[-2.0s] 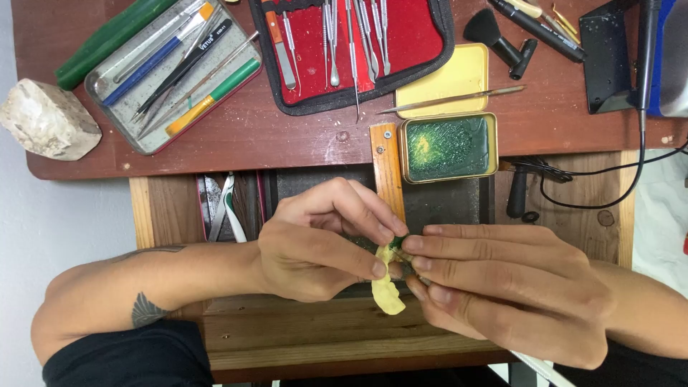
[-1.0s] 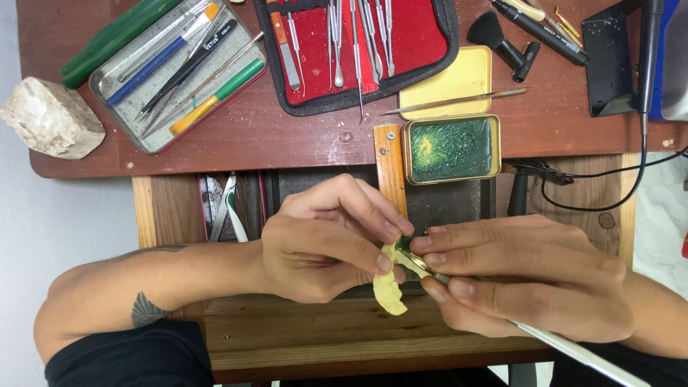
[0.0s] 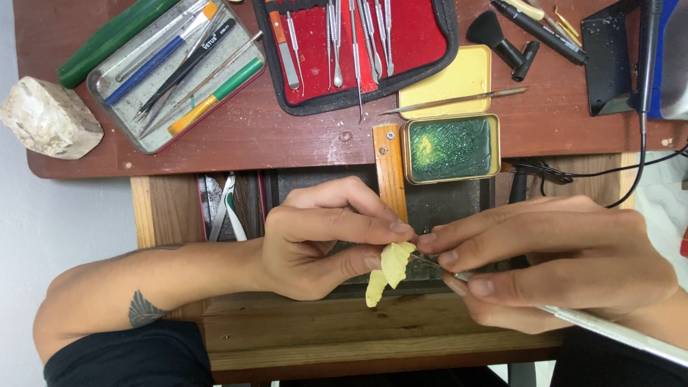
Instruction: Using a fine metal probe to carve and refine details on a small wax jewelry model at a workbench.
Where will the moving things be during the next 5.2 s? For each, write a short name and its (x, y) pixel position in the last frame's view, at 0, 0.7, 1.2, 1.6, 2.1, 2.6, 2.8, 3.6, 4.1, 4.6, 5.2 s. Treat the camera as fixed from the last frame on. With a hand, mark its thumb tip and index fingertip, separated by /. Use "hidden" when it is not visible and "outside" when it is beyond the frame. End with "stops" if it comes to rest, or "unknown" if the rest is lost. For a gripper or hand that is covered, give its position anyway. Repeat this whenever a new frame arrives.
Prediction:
yellow dental model with green wax: (389, 270) (393, 270) (395, 268) (395, 269) (391, 264) (389, 265) (389, 265) (399, 262) (404, 260) stops
silver craft knife with thick handle: (550, 309) (552, 303) (554, 313) (553, 323) (560, 352) (565, 323) (558, 319) (545, 322) (546, 314) stops
right hand: (465, 280)/(473, 286) (476, 283)/(451, 258) (466, 273)/(452, 259) (453, 271)/(449, 261) (451, 300)/(474, 294) (443, 263)/(481, 290) (444, 278)/(463, 286) (450, 275)/(471, 283) (462, 263)/(470, 269) (437, 257)/(469, 269) (439, 267)/(465, 269)

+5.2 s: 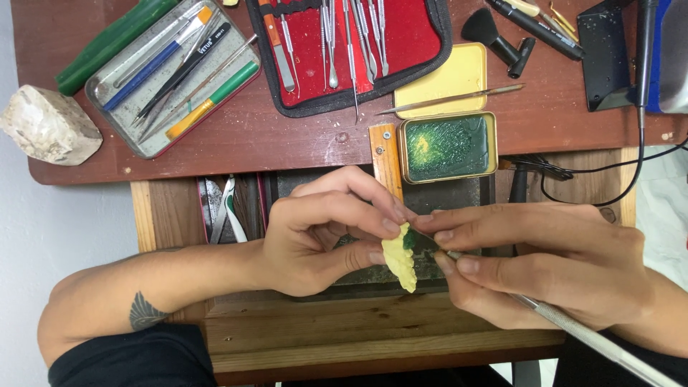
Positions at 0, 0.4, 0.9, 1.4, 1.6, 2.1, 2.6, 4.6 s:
yellow dental model with green wax: (400, 257) (400, 242) (412, 318) (400, 307) (403, 309) (404, 296) (403, 269) (397, 259)
silver craft knife with thick handle: (542, 309) (570, 241) (434, 108) (351, 26) stops
left hand: (386, 257)/(391, 235) (391, 238)/(402, 218) (398, 323)/(404, 308) (393, 305)/(419, 293) (395, 305)/(420, 295) (395, 297)/(420, 281) (400, 263)/(425, 254) (400, 252)/(425, 240)
right hand: (437, 266)/(462, 267) (470, 217)/(494, 201) unknown

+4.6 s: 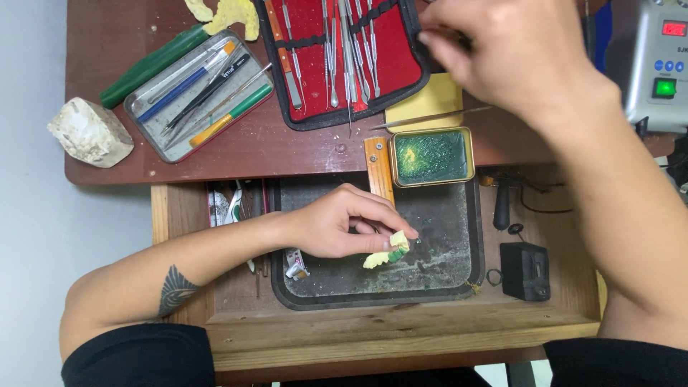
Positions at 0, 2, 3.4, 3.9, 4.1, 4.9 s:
yellow dental model with green wax: (390, 252) (390, 237) (378, 229) stops
thin double-ended metal wax carver: hidden hidden (513, 246) (508, 253) (509, 252) (515, 231)
left hand: (393, 245)/(415, 234) (392, 234)/(410, 216) (374, 229)/(385, 201) (376, 228)/(386, 199) (377, 228)/(386, 199) (380, 223)/(388, 193)
right hand: (418, 35)/(416, 24) (365, 30)/(358, 11) (431, 236)/(444, 227) (420, 240)/(437, 235) (419, 236)/(435, 231) (420, 231)/(442, 223)

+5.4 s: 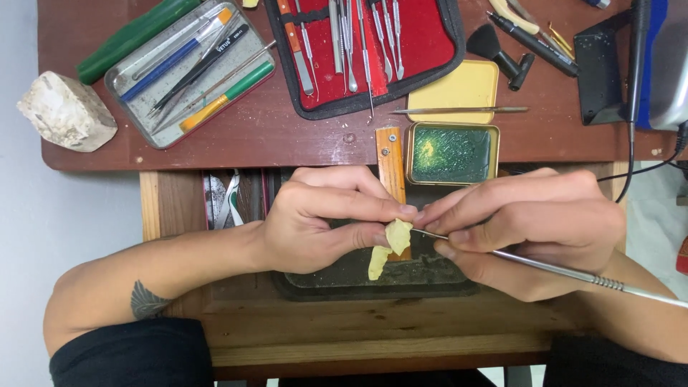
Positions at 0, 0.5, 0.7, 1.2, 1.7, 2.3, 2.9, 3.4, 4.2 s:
yellow dental model with green wax: (390, 245) (389, 241) (391, 237) (385, 239) (393, 255) (395, 263) (402, 266) (405, 267) (388, 236)
thin double-ended metal wax carver: (550, 268) (555, 263) (554, 254) (513, 256) (494, 263) (498, 265) (493, 271) (493, 273) (539, 286)
left hand: (394, 239)/(406, 208) (391, 235)/(407, 205) (391, 230)/(408, 201) (385, 230)/(391, 230) (383, 242)/(404, 249) (394, 253)/(404, 258) (402, 272)/(404, 254) (404, 276)/(405, 255) (380, 255)/(383, 259)
right hand: (437, 252)/(464, 247) (440, 250)/(464, 244) (440, 243)/(461, 237) (427, 253)/(476, 245) (417, 253)/(477, 264) (416, 260)/(486, 259) (418, 273)/(479, 273) (418, 273)/(481, 274) (463, 264)/(479, 258)

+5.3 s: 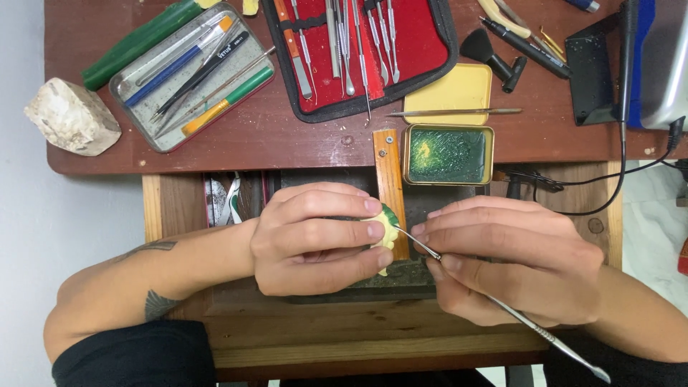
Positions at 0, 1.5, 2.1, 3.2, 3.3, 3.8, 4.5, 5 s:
yellow dental model with green wax: (385, 232) (402, 260) (398, 264) (388, 223) (386, 216) (388, 215) (406, 239) (408, 241)
thin double-ended metal wax carver: (501, 304) (487, 261) (493, 263) (517, 213) (524, 209) (506, 223) (491, 235) (473, 243)
left hand: (385, 254)/(386, 256) (400, 260)/(396, 254) (399, 264)/(400, 247) (390, 218)/(389, 198) (386, 211)/(384, 185) (386, 217)/(382, 190) (398, 230)/(412, 209) (406, 230)/(414, 212)
right hand: (428, 262)/(446, 259) (414, 263)/(479, 266) (416, 266)/(485, 267) (411, 221)/(495, 199) (421, 207)/(501, 194) (404, 215)/(476, 207) (414, 211)/(486, 232) (422, 212)/(464, 232)

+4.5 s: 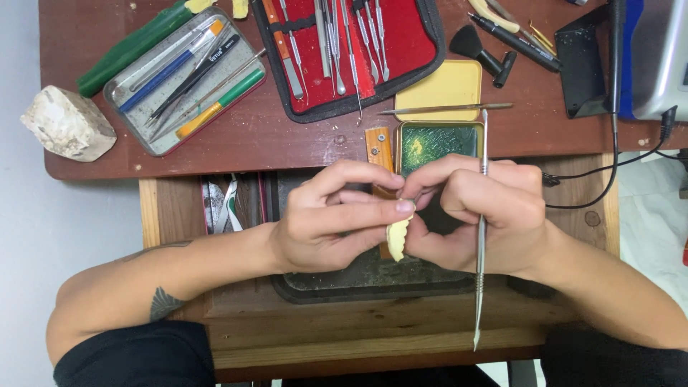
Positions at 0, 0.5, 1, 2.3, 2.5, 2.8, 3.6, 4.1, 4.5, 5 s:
yellow dental model with green wax: (398, 234) (400, 237) (406, 239) (370, 222) (388, 199) (374, 188) (378, 201) (378, 199) (377, 204) (379, 209)
thin double-ended metal wax carver: (482, 229) (464, 237) (464, 242) (479, 239) (506, 222) (516, 235) (525, 242) (523, 266) (497, 280) (525, 248)
left hand: (391, 226)/(403, 205) (399, 227)/(406, 208) (403, 230)/(410, 208) (384, 206)/(386, 191) (385, 217)/(396, 181) (371, 202)/(378, 180) (367, 207)/(374, 171) (370, 209)/(374, 175) (368, 214)/(365, 186) (369, 218)/(384, 175)
right hand: (405, 207)/(476, 226) (413, 208)/(455, 227) (422, 211)/(447, 228) (394, 244)/(464, 240) (401, 231)/(487, 228) (458, 220)/(504, 231) (428, 239)/(456, 227) (420, 237)/(451, 236) (414, 239)/(431, 239) (431, 242)/(463, 234)

